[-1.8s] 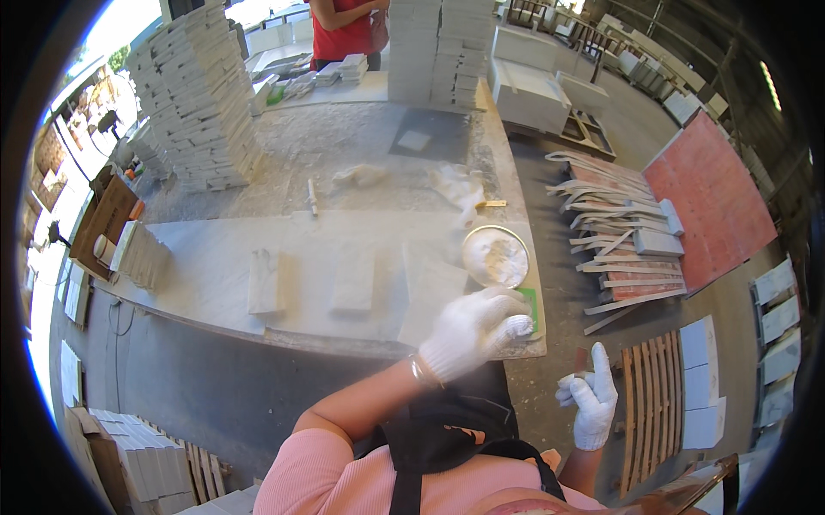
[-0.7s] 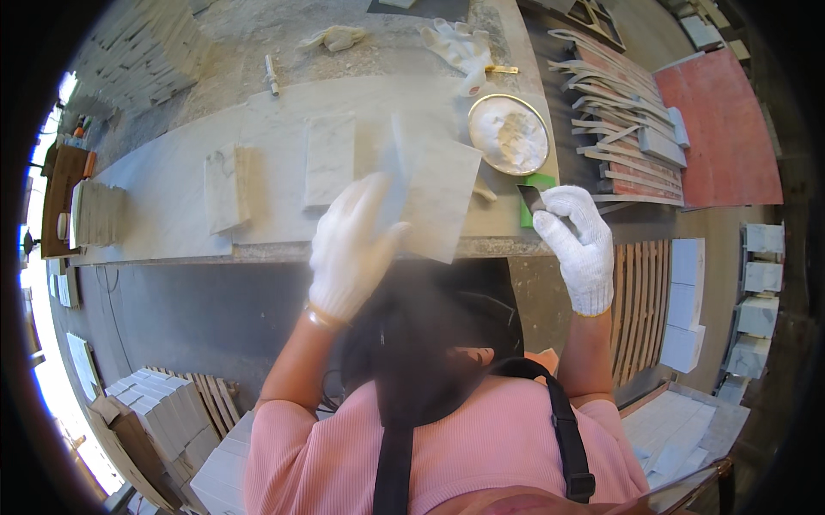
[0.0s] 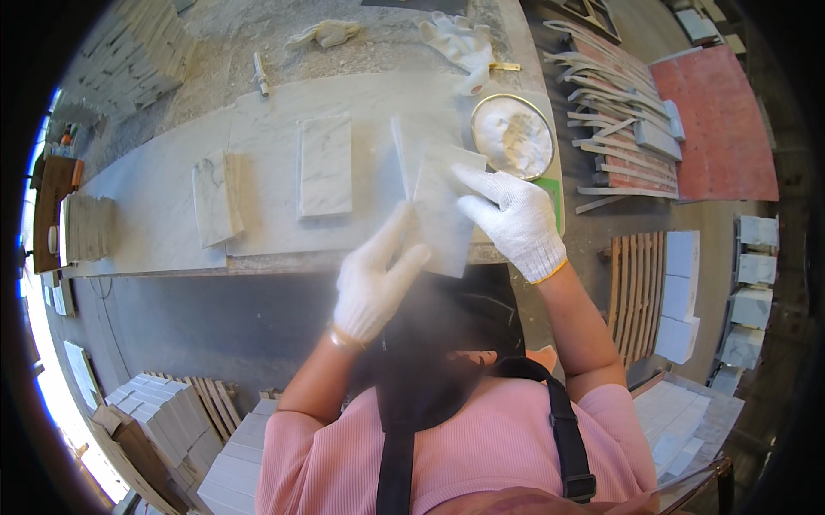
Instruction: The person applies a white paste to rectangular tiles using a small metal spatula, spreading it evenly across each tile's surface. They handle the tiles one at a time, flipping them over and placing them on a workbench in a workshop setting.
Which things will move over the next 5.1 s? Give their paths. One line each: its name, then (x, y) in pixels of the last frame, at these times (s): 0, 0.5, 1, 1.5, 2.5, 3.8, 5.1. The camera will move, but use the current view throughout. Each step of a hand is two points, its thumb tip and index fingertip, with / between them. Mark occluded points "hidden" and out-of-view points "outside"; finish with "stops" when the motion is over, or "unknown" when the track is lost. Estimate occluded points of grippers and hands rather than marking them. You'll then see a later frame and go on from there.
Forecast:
small metal spatula: (451, 179) (447, 170) (450, 168) (539, 145) (515, 156) (535, 162) (535, 162)
small beige scrap of cloth: (493, 199) (493, 199) (493, 199) (493, 199) (493, 199) (437, 186) (462, 154)
left hand: (421, 252)/(399, 211) (423, 251)/(401, 211) (423, 250)/(400, 211) (443, 289)/(446, 220) (423, 282)/(437, 245) (431, 274)/(442, 241) (381, 257)/(371, 227)
right hand: (467, 205)/(463, 171) (463, 190)/(453, 158) (462, 188)/(448, 156) (547, 163)/(543, 140) (493, 187)/(497, 174) (463, 198)/(451, 188) (484, 174)/(473, 163)

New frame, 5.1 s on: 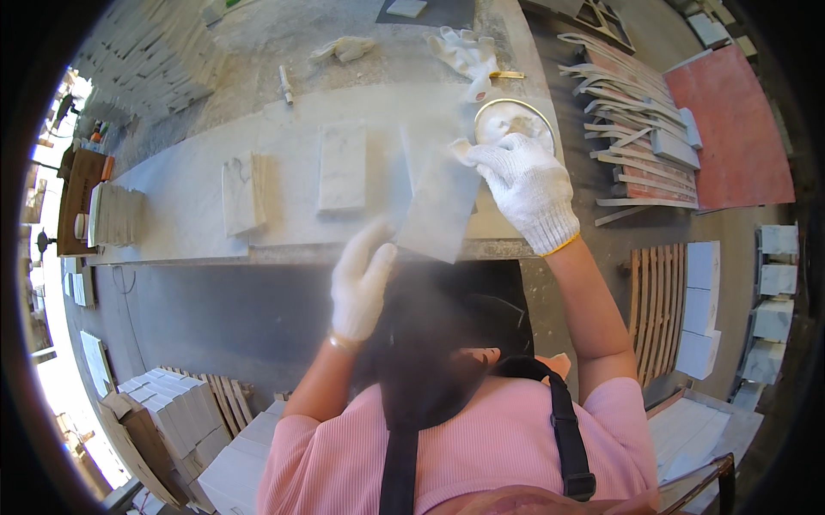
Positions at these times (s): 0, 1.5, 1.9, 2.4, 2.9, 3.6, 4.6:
white marble tile: (440, 206) (454, 203) (456, 203) (458, 205) (470, 232) (485, 262) (348, 165)
small beige scrap of cloth: (462, 151) (501, 200) stops
left hand: (390, 248)/(382, 221) (430, 239)/(441, 245) (442, 244)/(445, 258) (439, 234)/(453, 247) (461, 251)/(466, 234) (474, 284)/(480, 255) (330, 157)/(330, 149)
right hand: (484, 171)/(474, 160) (500, 221)/(478, 233) (523, 211)/(481, 227) (491, 233)/(476, 237) (483, 304)/(514, 228) (543, 253)/(547, 220) (504, 270)/(498, 246)

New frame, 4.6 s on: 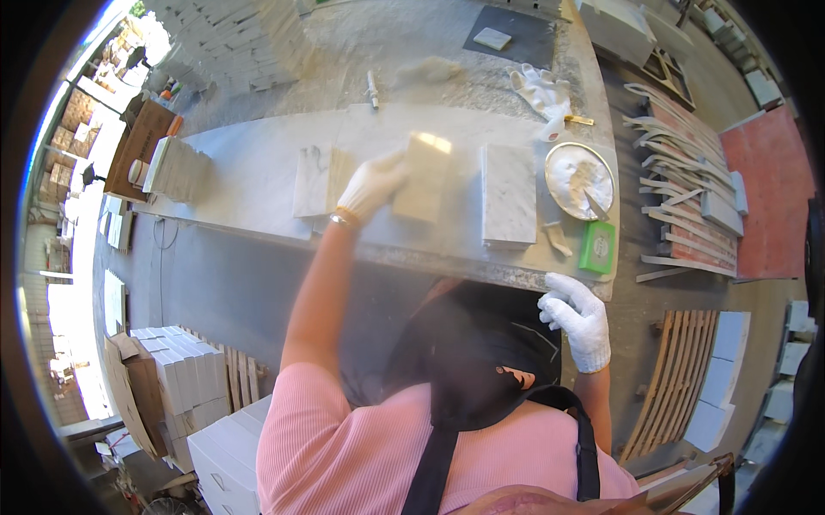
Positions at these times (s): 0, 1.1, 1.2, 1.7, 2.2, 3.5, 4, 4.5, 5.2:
white marble tile: (421, 178) (419, 181) (419, 181) (416, 176) (414, 173) (309, 176) stops
white marble tile: (511, 193) (511, 193) (511, 193) (511, 193) (511, 193) (511, 193) (511, 193) (504, 228) (538, 276)
left hand: (408, 166)/(407, 159) (438, 200)/(400, 160) (445, 199)/(406, 158) (444, 176)/(412, 124) (441, 172)/(415, 128) (295, 193)/(294, 196) (467, 217)/(459, 199) (480, 250)/(478, 232) (503, 298)/(507, 273)
right hand: (550, 302)/(548, 279) (551, 292)/(550, 270) (551, 291)/(550, 268) (544, 296)/(544, 273) (542, 278)/(547, 252) (531, 285)/(536, 249) (518, 272)/(530, 236) (523, 271)/(517, 252) (568, 268)/(552, 254)

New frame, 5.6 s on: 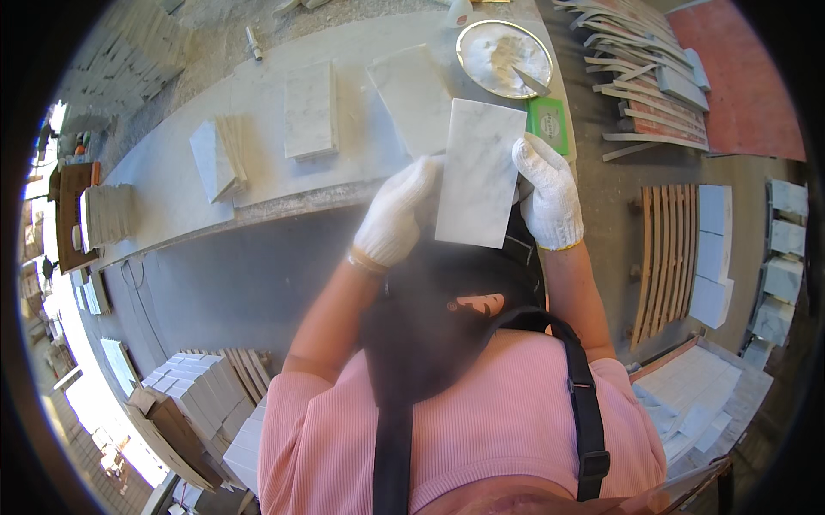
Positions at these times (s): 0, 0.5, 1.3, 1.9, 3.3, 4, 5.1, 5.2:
white marble tile: (480, 174) (475, 172) (389, 148) (444, 208) (300, 166) (312, 106) stops
left hand: (427, 160)/(458, 161) (440, 164)/(456, 162) (357, 158)/(372, 146) (417, 196)/(428, 193) (268, 168)/(279, 163) (282, 96)/(279, 101) (393, 160)/(390, 141) (386, 160)/(394, 146)
right hand: (520, 143)/(493, 135) (514, 141)/(488, 131) (481, 205)/(469, 183) (499, 145)/(494, 116) (504, 149)/(499, 122) (508, 163)/(505, 136) (475, 170)/(471, 139) (476, 171)/(467, 142)

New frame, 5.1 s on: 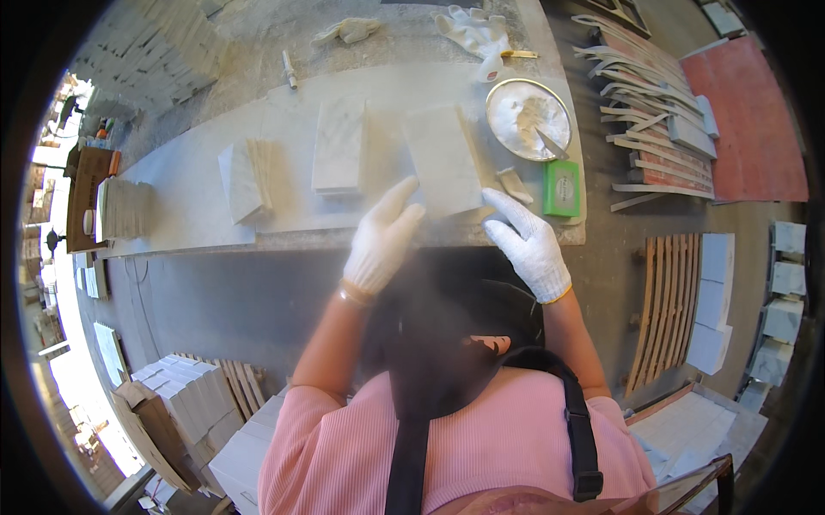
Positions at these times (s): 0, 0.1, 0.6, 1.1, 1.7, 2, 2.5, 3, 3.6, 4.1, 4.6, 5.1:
white marble tile: (445, 161) (444, 162) (440, 188) (442, 189) (464, 253) (459, 252) (340, 141) (333, 148) stops
left hand: (417, 209)/(414, 188) (411, 209)/(417, 194) (397, 226)/(421, 229) (408, 215)/(433, 219) (453, 278)/(457, 250) (445, 271)/(447, 242) (318, 140)/(313, 126) (401, 204)/(394, 179) (438, 247)/(446, 210) (456, 263)/(467, 222) (421, 226)/(415, 199) (443, 221)/(435, 191)
right hand: (492, 226)/(491, 195) (492, 227)/(486, 197) (502, 223)/(487, 217) (472, 222)/(463, 233) (499, 230)/(490, 232) (542, 202)/(523, 205) (529, 212)/(512, 213) (496, 211)/(494, 184) (491, 221)/(493, 188) (489, 223)/(493, 187) (487, 227)/(490, 189) (513, 203)/(503, 186)

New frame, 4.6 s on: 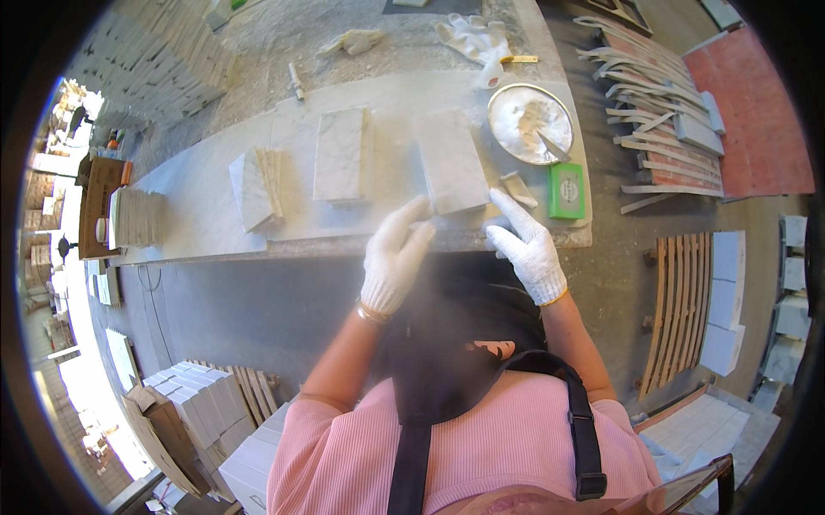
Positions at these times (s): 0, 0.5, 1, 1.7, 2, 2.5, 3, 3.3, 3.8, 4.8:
white marble tile: (452, 162) (451, 167) (466, 180) (486, 265) (492, 280) (509, 236) (511, 212) (495, 229) (517, 262) (490, 221)
left hand: (428, 231)/(422, 206) (449, 226)/(441, 197) (479, 239)/(482, 207) (458, 253)/(466, 228) (474, 295)/(481, 260) (501, 243)/(496, 213) (492, 212)/(490, 190) (473, 230)/(477, 209) (500, 264)/(504, 237) (463, 221)/(476, 203)
right hand: (492, 231)/(494, 194) (518, 207)/(508, 191) (508, 190)/(499, 183) (533, 234)/(517, 227) (521, 227)/(517, 201) (516, 242)/(511, 205) (548, 228)/(543, 193) (500, 236)/(499, 196) (543, 223)/(542, 189) (510, 269)/(508, 242)

